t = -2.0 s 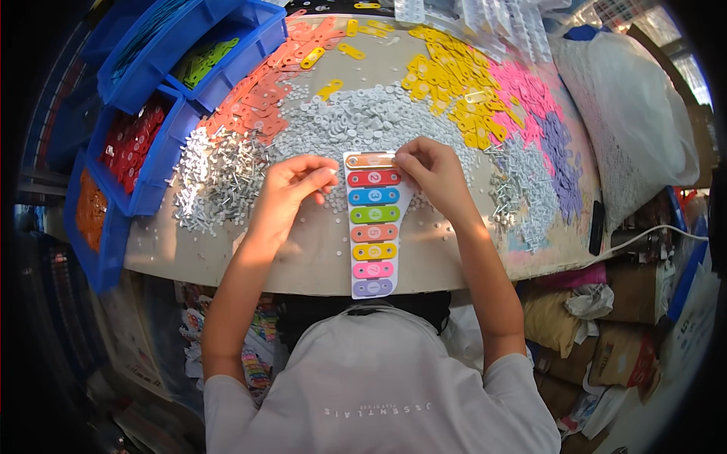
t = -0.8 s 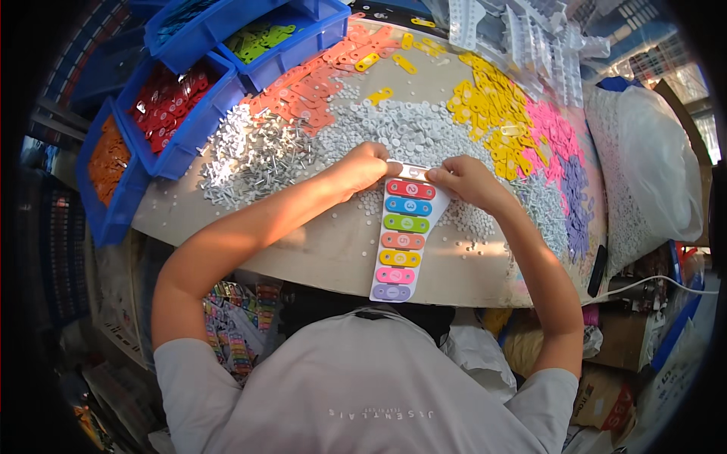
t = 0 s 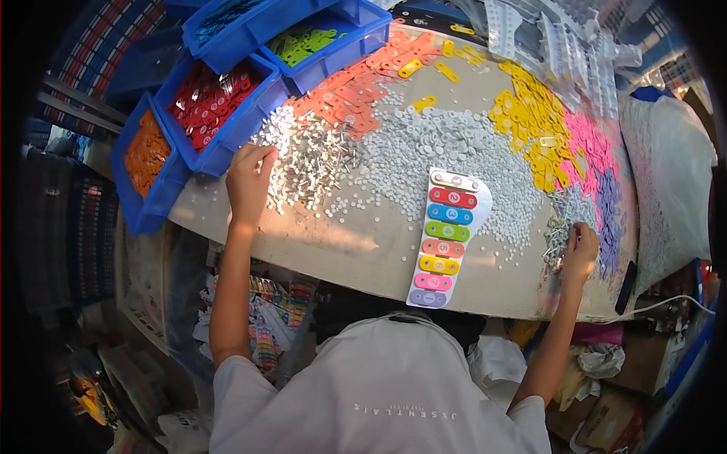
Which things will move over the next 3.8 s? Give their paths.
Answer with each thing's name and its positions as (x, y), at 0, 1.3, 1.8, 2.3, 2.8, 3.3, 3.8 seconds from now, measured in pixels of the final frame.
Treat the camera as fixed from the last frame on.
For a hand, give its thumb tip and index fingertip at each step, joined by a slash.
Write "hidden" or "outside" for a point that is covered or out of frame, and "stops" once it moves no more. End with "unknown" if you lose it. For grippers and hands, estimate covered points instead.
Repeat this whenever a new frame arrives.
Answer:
left hand: (274, 154)/(271, 151) (430, 191)/(431, 188) (446, 192)/(430, 186) (442, 191)/(429, 183) (278, 146)/(276, 142) (270, 135)/(270, 137) (408, 198)/(405, 199)
right hand: (574, 231)/(577, 225) (469, 201)/(471, 201) (464, 198)/(474, 201) (474, 196)/(485, 192) (578, 235)/(584, 226) (580, 235)/(583, 238) (489, 222)/(485, 225)

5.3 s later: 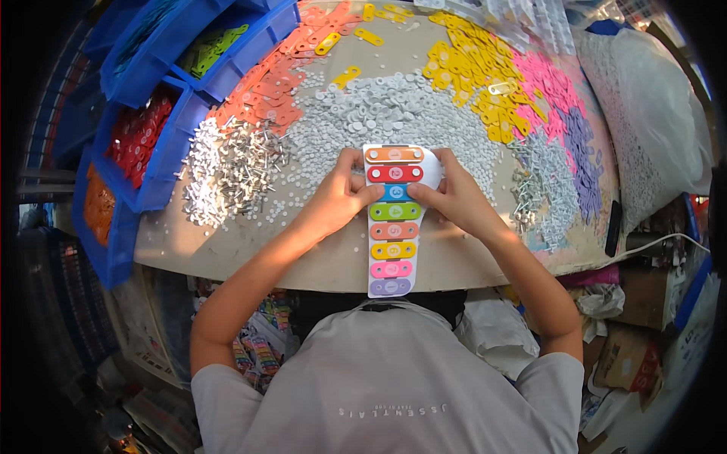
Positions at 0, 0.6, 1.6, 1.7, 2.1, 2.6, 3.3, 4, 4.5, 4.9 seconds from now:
left hand: (381, 190)/(369, 167) (214, 176)/(213, 175) (337, 208)/(337, 206) (355, 206)/(358, 207) (372, 208)/(376, 206) (390, 208)/(377, 194) (382, 211)/(371, 195) (217, 190)/(216, 187) (216, 185)/(213, 183) (361, 231)/(364, 230)
right hand: (409, 191)/(427, 166) (560, 191)/(566, 180) (480, 196)/(482, 194) (444, 204)/(446, 211) (424, 209)/(418, 209) (417, 209)/(428, 216) (443, 198)/(442, 202) (554, 197)/(557, 196) (555, 198)/(559, 198) (428, 232)/(438, 224)

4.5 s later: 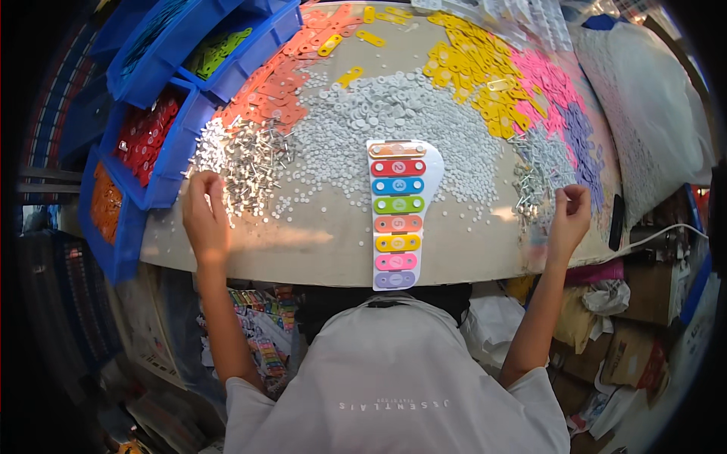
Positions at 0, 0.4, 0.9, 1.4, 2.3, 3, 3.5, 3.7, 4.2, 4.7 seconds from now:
left hand: (221, 183)/(218, 181) (365, 225)/(368, 224) (380, 221)/(371, 202) (399, 223)/(383, 194) (221, 201)/(218, 196) (219, 201)/(214, 198) (292, 229)/(292, 220) (366, 258)/(368, 252) (378, 246)/(379, 236) (389, 244)/(376, 214)
right hand: (556, 191)/(560, 191) (430, 225)/(440, 217) (419, 221)/(431, 224) (413, 221)/(421, 240) (559, 199)/(563, 191) (546, 201)/(546, 199) (452, 226)/(450, 227) (432, 241)/(433, 242) (418, 244)/(421, 243) (410, 242)/(417, 238)

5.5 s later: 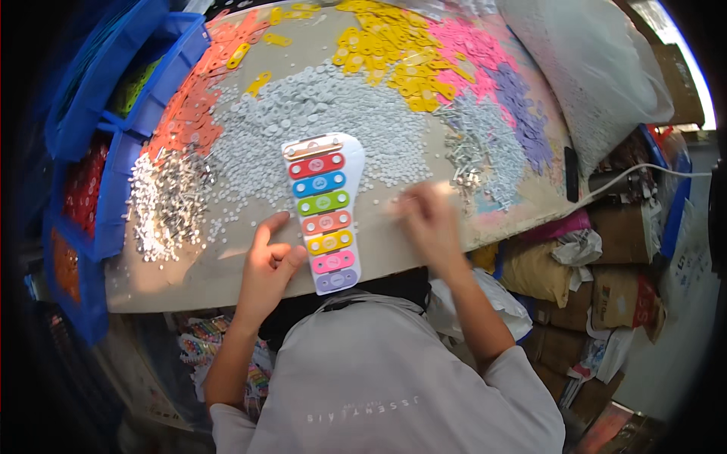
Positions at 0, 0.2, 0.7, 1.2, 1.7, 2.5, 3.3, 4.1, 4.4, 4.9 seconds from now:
left hand: (302, 246)/(289, 225) (262, 254)/(267, 254) (156, 252)/(153, 250) (157, 256)/(152, 254) (314, 284)/(314, 273) (332, 274)/(324, 263) (320, 272)/(312, 276) (335, 264)/(318, 235) (328, 267)/(311, 239) (300, 268)/(289, 245)
right hand: (402, 200)/(403, 199) (502, 183)/(504, 184) (503, 182)/(505, 184) (425, 218)/(426, 219) (363, 265)/(355, 264) (358, 262)/(370, 246) (352, 262)/(369, 249) (353, 259)/(359, 263) (343, 262)/(352, 267) (470, 193)/(470, 184)

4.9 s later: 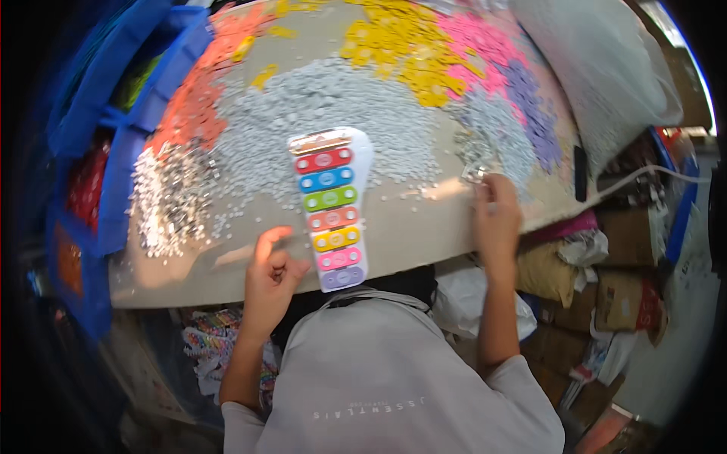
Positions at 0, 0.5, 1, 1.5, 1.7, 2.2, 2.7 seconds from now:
left hand: (307, 262)/(296, 238) (183, 248)/(181, 244) (169, 241)/(169, 232) (164, 233)/(161, 229) (213, 254)/(207, 253) (334, 285)/(336, 279) (339, 279)/(323, 249)
right hand: (481, 191)/(482, 183) (510, 184)/(514, 185) (515, 181)/(519, 179) (429, 220)/(431, 214) (393, 248)/(398, 244) (369, 275)/(374, 272) (369, 279)/(374, 275)

